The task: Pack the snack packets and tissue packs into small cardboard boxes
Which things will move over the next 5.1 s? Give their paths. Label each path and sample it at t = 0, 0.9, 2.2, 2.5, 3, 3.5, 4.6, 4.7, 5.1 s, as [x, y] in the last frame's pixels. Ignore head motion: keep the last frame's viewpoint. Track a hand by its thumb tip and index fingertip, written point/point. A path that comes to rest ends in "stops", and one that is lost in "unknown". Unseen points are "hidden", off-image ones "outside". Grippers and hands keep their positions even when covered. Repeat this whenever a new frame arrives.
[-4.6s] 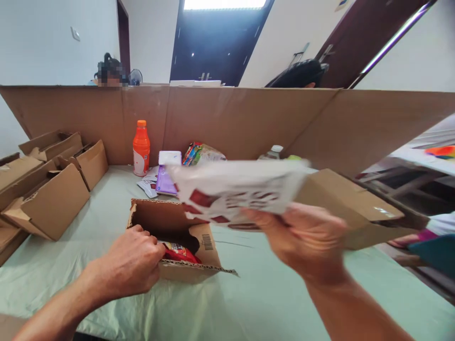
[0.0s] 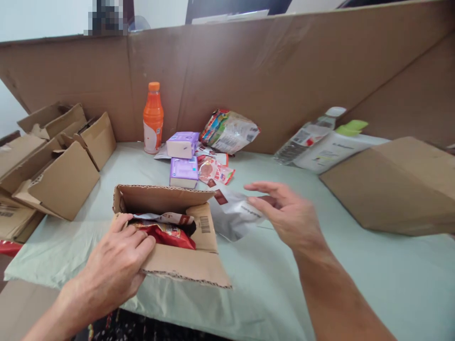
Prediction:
white and brown snack packet: [236, 212] [294, 210] [130, 226] [136, 225] [142, 238] stops
left hand: [132, 265]/[150, 257] [137, 258]/[150, 256] [142, 259]/[151, 255] [141, 256]/[150, 252] [141, 255]/[150, 250] [142, 258]/[153, 251] [132, 265]/[143, 225] [129, 264]/[141, 222] [124, 253]/[138, 220]
right hand: [245, 198]/[246, 189] [255, 210]/[245, 195] [151, 215]/[156, 225] [166, 221]/[171, 225] [167, 213]/[173, 203] [188, 216]/[179, 216] [195, 186]/[187, 181] stops

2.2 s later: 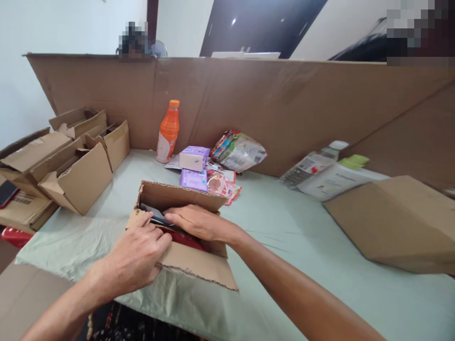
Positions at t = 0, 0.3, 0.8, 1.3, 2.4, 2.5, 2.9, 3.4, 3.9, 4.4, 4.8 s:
white and brown snack packet: [158, 217] [162, 217] [176, 224] [176, 224] [176, 224] [176, 224] [176, 224] [176, 224] [176, 224] hidden hidden
left hand: [155, 255]/[163, 252] [155, 251]/[163, 249] [154, 251]/[162, 247] [154, 253]/[165, 249] [146, 257]/[161, 222] [143, 257]/[158, 219] [138, 247]/[157, 217] [139, 249]/[158, 226] [138, 241]/[152, 207] [142, 218]/[143, 202] [145, 211]/[149, 192]
right hand: [166, 215]/[168, 226] [179, 222]/[182, 228] [183, 214]/[187, 207] [203, 219]/[193, 218] [210, 193]/[201, 188] [210, 194]/[202, 188] [210, 195]/[202, 188] [209, 196]/[203, 188] [207, 220]/[198, 218] [226, 243]/[200, 223] [210, 228]/[200, 209]

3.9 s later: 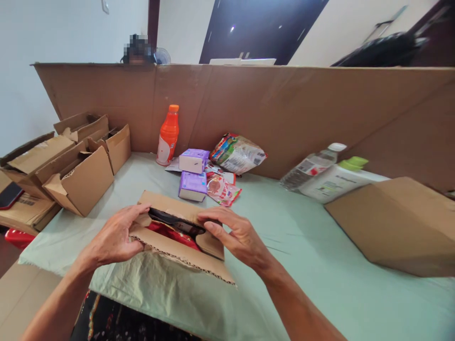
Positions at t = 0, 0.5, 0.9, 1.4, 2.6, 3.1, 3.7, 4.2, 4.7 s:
small taped cardboard box: [180, 234] [183, 231] [182, 224] [187, 215] outside outside [442, 278] stops
left hand: [139, 241]/[153, 207] [143, 217]/[144, 202] [146, 211]/[150, 193] [147, 211]/[149, 199] [298, 277]/[304, 250] [284, 286]/[292, 277] [243, 310]/[250, 289] [204, 310]/[208, 291] [88, 170]/[80, 155]
right hand: [206, 220]/[198, 218] [225, 242]/[200, 223] [210, 228]/[200, 210] [202, 285]/[192, 224] outside outside [279, 267]/[270, 261] [186, 232]/[179, 220] [177, 232]/[173, 219]

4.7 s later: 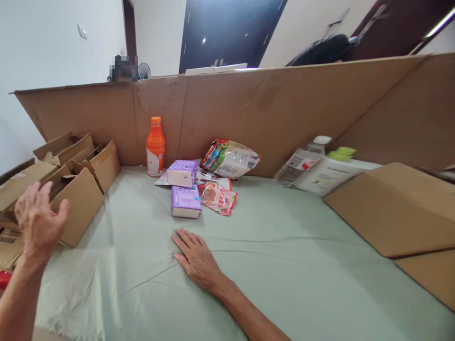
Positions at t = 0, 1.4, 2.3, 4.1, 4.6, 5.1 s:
small plain cardboard box: [75, 202] [178, 261] [206, 289] hidden [203, 256] [202, 309]
large colorful snack bag: [230, 159] [230, 159] [230, 159] [239, 162] [330, 103] [199, 249]
left hand: [70, 200]/[60, 185] [139, 278]/[146, 270] [148, 289]/[163, 283] unknown

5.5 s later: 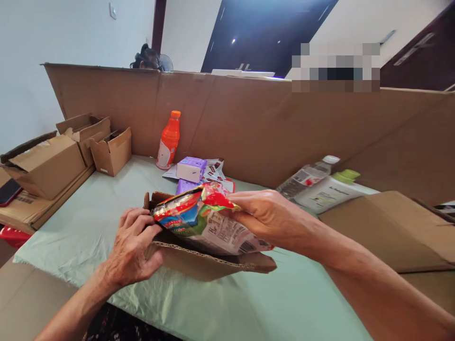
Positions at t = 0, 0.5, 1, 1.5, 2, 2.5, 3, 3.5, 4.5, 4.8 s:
small plain cardboard box: [206, 254] [213, 248] [210, 243] [208, 243] [207, 241] [213, 241] [214, 241] [216, 239] [215, 247] [215, 246]
large colorful snack bag: [210, 223] [193, 238] [195, 236] [197, 236] [205, 239] [218, 239] stops
left hand: [156, 244]/[164, 234] [156, 246]/[166, 247] [151, 236]/[161, 238] [153, 237]/[165, 238] [152, 239]/[166, 235] [150, 240]/[161, 239] [156, 243]/[168, 244] [161, 242]/[171, 247] [164, 237]/[175, 235] [163, 236]/[175, 225]
right hand: [225, 209]/[236, 224] [199, 232]/[197, 242] [197, 226]/[195, 235] [209, 237]/[204, 243] [215, 237]/[201, 234] [270, 245]/[257, 242] [249, 240]/[231, 242] [267, 246]/[249, 250] [275, 234]/[241, 230] [272, 241]/[238, 233]

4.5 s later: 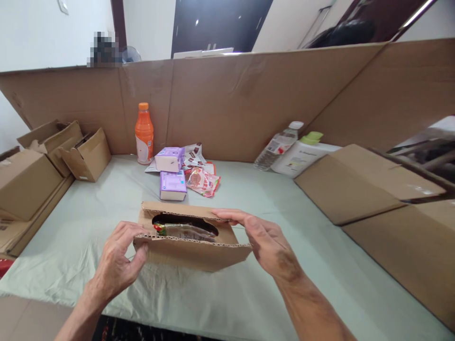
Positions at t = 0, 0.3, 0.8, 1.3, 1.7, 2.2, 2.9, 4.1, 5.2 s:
small plain cardboard box: [192, 241] [191, 239] [191, 238] [188, 234] [188, 233] [187, 235] [198, 242] [267, 248] [409, 272]
left hand: [142, 241]/[152, 237] [141, 240]/[151, 227] [146, 234]/[153, 217] [144, 228]/[150, 212] [147, 222]/[151, 205] [145, 227]/[150, 214] [154, 231]/[158, 217] [213, 243]/[219, 217] [331, 235]/[355, 206]
right hand: [243, 216]/[216, 216] [241, 223]/[214, 220] [252, 220]/[227, 219] [233, 230]/[219, 226] [223, 227]/[218, 220] [231, 254]/[213, 220] [236, 262]/[225, 231] [328, 260]/[298, 240] outside

